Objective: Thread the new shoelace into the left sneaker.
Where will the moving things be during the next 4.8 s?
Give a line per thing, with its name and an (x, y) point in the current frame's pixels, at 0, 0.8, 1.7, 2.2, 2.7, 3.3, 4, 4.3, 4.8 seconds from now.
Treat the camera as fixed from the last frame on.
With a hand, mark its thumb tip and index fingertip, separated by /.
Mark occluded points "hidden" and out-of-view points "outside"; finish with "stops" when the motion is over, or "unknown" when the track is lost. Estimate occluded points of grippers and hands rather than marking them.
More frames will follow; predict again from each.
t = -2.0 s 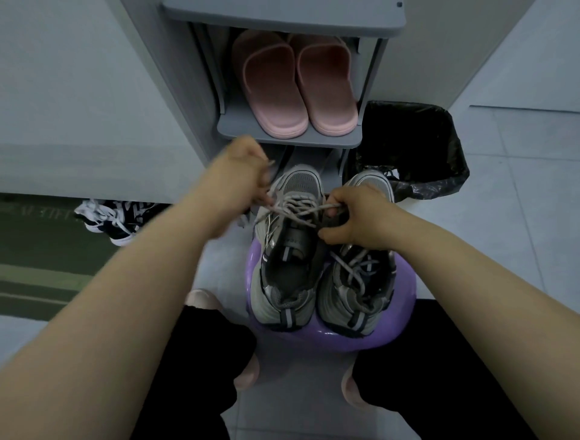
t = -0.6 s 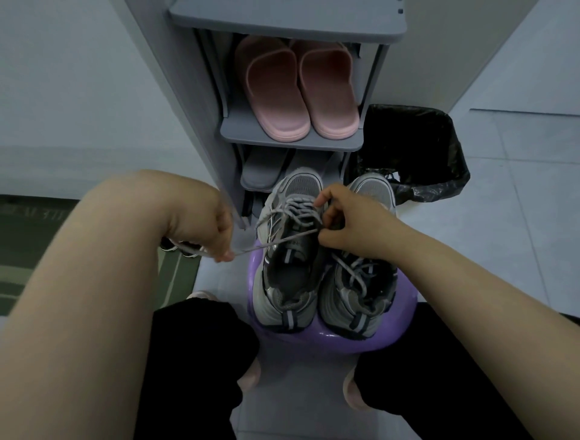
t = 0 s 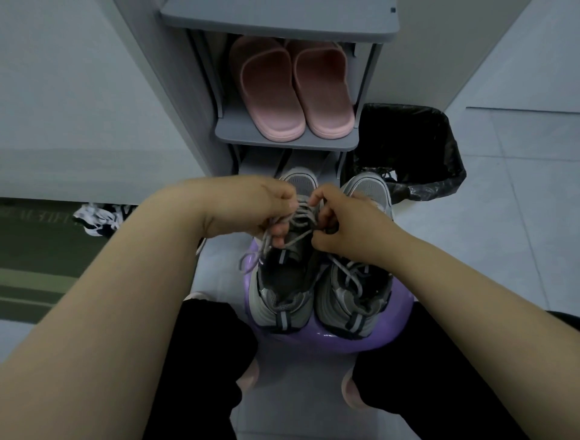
grey shoelace: (292, 227) (291, 221) (286, 217) (278, 211) (284, 211) (287, 212) (288, 214) (286, 216) (291, 213)
grey sneaker: (287, 256) (280, 262) (279, 258) (276, 260) (280, 258) stops
left hand: (297, 205)/(287, 217) (310, 154)/(325, 157) (273, 186)/(275, 193) (272, 209)/(267, 214) (274, 226)/(268, 231) (278, 220)/(271, 227) (285, 227)/(282, 199) (282, 224)/(281, 205) (280, 224)/(273, 212)
right hand: (311, 239)/(309, 208) (277, 210)/(272, 200) (296, 204)/(294, 203) (274, 227)/(299, 236) (275, 232)/(286, 228) (288, 220)/(280, 225) (335, 158)/(336, 166) (284, 220)/(286, 219) (335, 144)/(333, 160)

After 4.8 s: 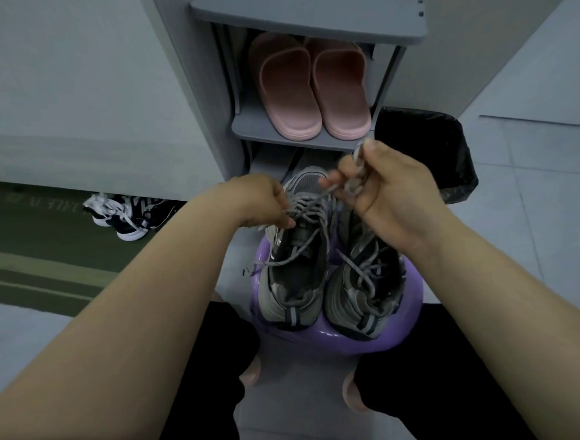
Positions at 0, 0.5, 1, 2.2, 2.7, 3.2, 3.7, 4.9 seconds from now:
grey shoelace: (310, 210) (302, 212) (315, 217) (329, 212) (320, 210) (322, 210) (319, 209) (311, 216)
left hand: (295, 222)/(287, 209) (296, 227)/(290, 212) (295, 222)/(293, 208) (331, 237)/(315, 232) (333, 238)/(317, 234) (329, 235)/(317, 226) (312, 225)/(319, 219) (277, 211)/(286, 218)
right hand: (357, 145)/(356, 160) (301, 219)/(302, 211) (357, 200)/(356, 206) (348, 218)/(365, 208) (325, 235)/(321, 217) (333, 240)/(328, 207) (324, 236)/(326, 195) (349, 204)/(342, 188)

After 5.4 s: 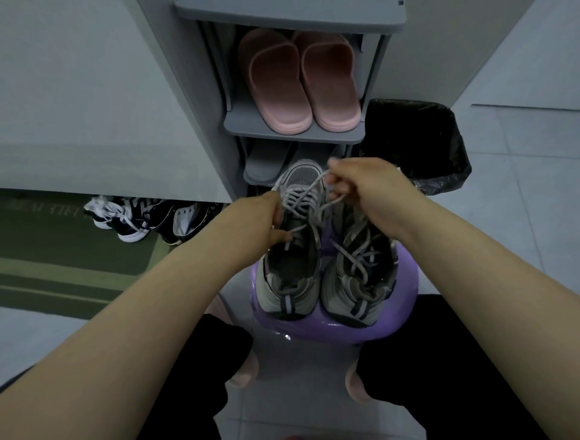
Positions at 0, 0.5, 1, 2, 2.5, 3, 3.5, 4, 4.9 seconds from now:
grey shoelace: (303, 201) (301, 205) (306, 209) (296, 206) (293, 220) (299, 210) (285, 201) (287, 200) (290, 202)
left hand: (294, 231)/(276, 217) (290, 231)/(299, 238) (296, 205)/(300, 223) (272, 211)/(274, 198) (301, 158)/(310, 168) (304, 175)/(314, 162) (271, 210)/(275, 213) (275, 214)/(275, 215) (278, 214)/(290, 184)
right hand: (323, 163)/(323, 181) (300, 243)/(320, 209) (312, 236)/(312, 208) (299, 231)/(308, 231) (292, 201)/(278, 192) (310, 201)/(309, 202) (272, 220)/(292, 228) (276, 225)/(284, 220) (298, 214)/(301, 213)

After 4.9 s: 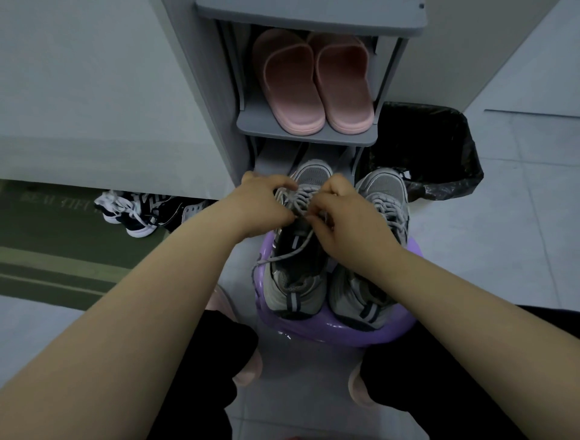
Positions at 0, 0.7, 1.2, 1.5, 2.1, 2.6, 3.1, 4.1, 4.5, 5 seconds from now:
grey shoelace: (302, 203) (309, 205) (314, 205) (309, 206) (313, 209) (318, 212) (314, 234) (302, 222) (313, 223) (312, 220)
left hand: (288, 215)/(301, 185) (291, 221)/(286, 212) (295, 225)/(293, 217) (285, 222)/(292, 216) (301, 257)/(282, 242) (307, 187)/(306, 199) (324, 209)/(326, 194) (258, 226)/(262, 225) (304, 243)/(315, 242) (300, 260)/(310, 264)
right hand: (309, 215)/(312, 214) (400, 134)/(408, 143) (366, 157)/(365, 165) (394, 129)/(396, 149) (327, 206)/(339, 212) (354, 170)/(353, 187) (321, 217)/(307, 206) (299, 249)/(289, 230) (311, 270)/(326, 244) (314, 275)/(305, 218)

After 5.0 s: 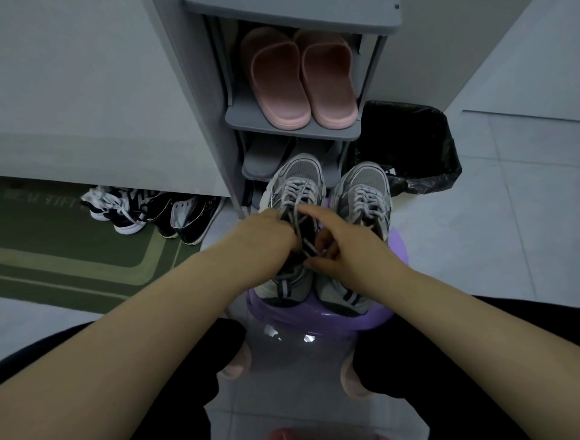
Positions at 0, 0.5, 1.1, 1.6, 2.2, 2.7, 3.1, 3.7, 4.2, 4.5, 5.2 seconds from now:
grey shoelace: (298, 209) (294, 207) (297, 210) (298, 205) (292, 221) (298, 210) stops
left hand: (287, 247)/(296, 252) (275, 271)/(302, 245) (282, 243)/(288, 234) (279, 247)/(282, 248) (294, 191)/(284, 189) (293, 201)/(288, 200) (288, 191)/(283, 196) (282, 191)/(285, 193) (286, 188)/(284, 195) (291, 184)/(289, 188) (296, 183)/(288, 186)
right hand: (300, 261)/(291, 206) (297, 234)/(288, 212) (305, 259)/(287, 231) (293, 257)/(293, 253) (296, 217)/(311, 198) (305, 204)/(308, 204) (311, 194)/(314, 200) (317, 197)/(317, 202) (311, 192)/(318, 199) (313, 188)/(318, 191) (311, 183)/(308, 184)

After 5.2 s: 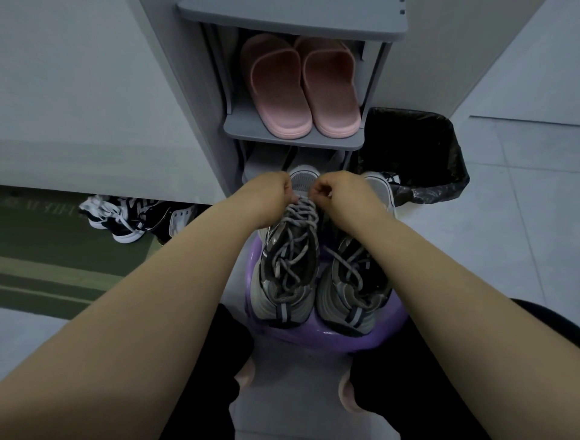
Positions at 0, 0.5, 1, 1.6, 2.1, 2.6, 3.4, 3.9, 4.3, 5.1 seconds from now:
grey shoelace: (298, 220) (295, 221) (296, 223) (297, 226) (296, 228) (296, 229) (299, 228) (313, 277) stops
left hand: (297, 195)/(288, 198) (291, 198)/(288, 198) (298, 201)/(290, 201) (298, 203)/(282, 206) (296, 211)/(284, 206) (291, 220)/(284, 216) (286, 250)/(282, 248) (328, 228)/(333, 198) (372, 220)/(365, 214) (363, 200)/(362, 198)
right hand: (312, 194)/(309, 195) (305, 196)/(312, 200) (300, 204)/(315, 209) (306, 206)/(322, 213) (299, 212)/(313, 212) (306, 219)/(312, 216) (297, 254)/(298, 243) (381, 222)/(390, 209) (379, 248)/(389, 249) (380, 201)/(384, 203)

